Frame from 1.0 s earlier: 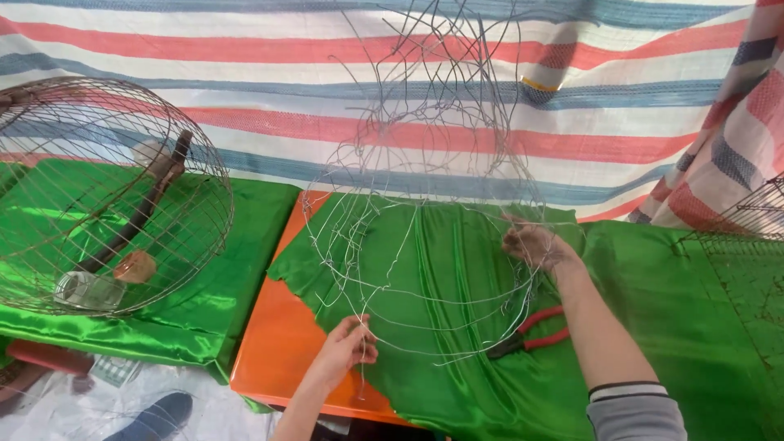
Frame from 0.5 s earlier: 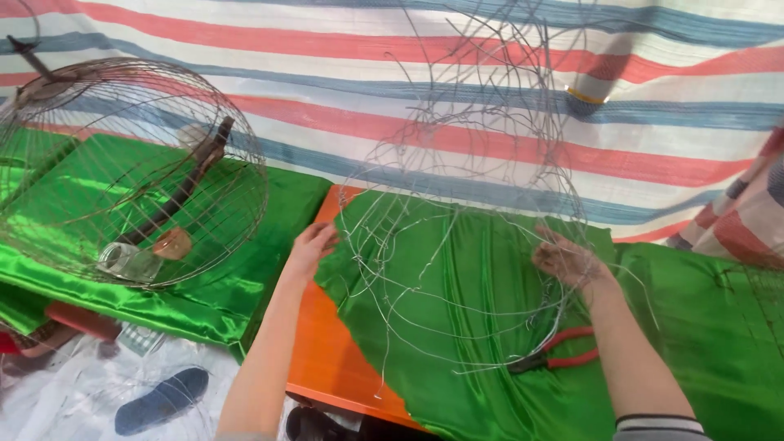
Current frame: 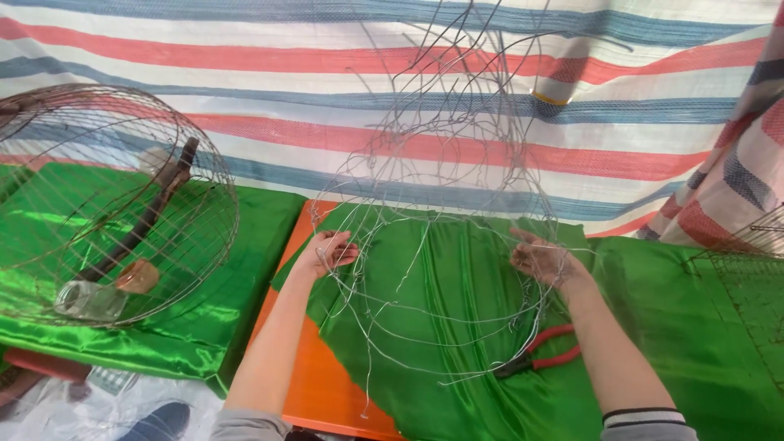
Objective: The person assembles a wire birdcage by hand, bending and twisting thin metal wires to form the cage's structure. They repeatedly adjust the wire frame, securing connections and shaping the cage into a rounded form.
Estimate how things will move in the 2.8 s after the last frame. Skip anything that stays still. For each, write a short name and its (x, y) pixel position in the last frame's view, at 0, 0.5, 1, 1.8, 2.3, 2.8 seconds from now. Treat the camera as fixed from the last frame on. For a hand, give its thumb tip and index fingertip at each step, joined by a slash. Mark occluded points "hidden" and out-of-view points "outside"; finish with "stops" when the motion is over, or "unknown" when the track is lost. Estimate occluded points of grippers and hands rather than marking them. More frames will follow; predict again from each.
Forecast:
right hand: (525, 247)/(512, 228) (523, 229)/(518, 227) (527, 226)/(520, 224) (533, 223)/(526, 222) (528, 222)/(520, 219) (565, 230)/(562, 228)

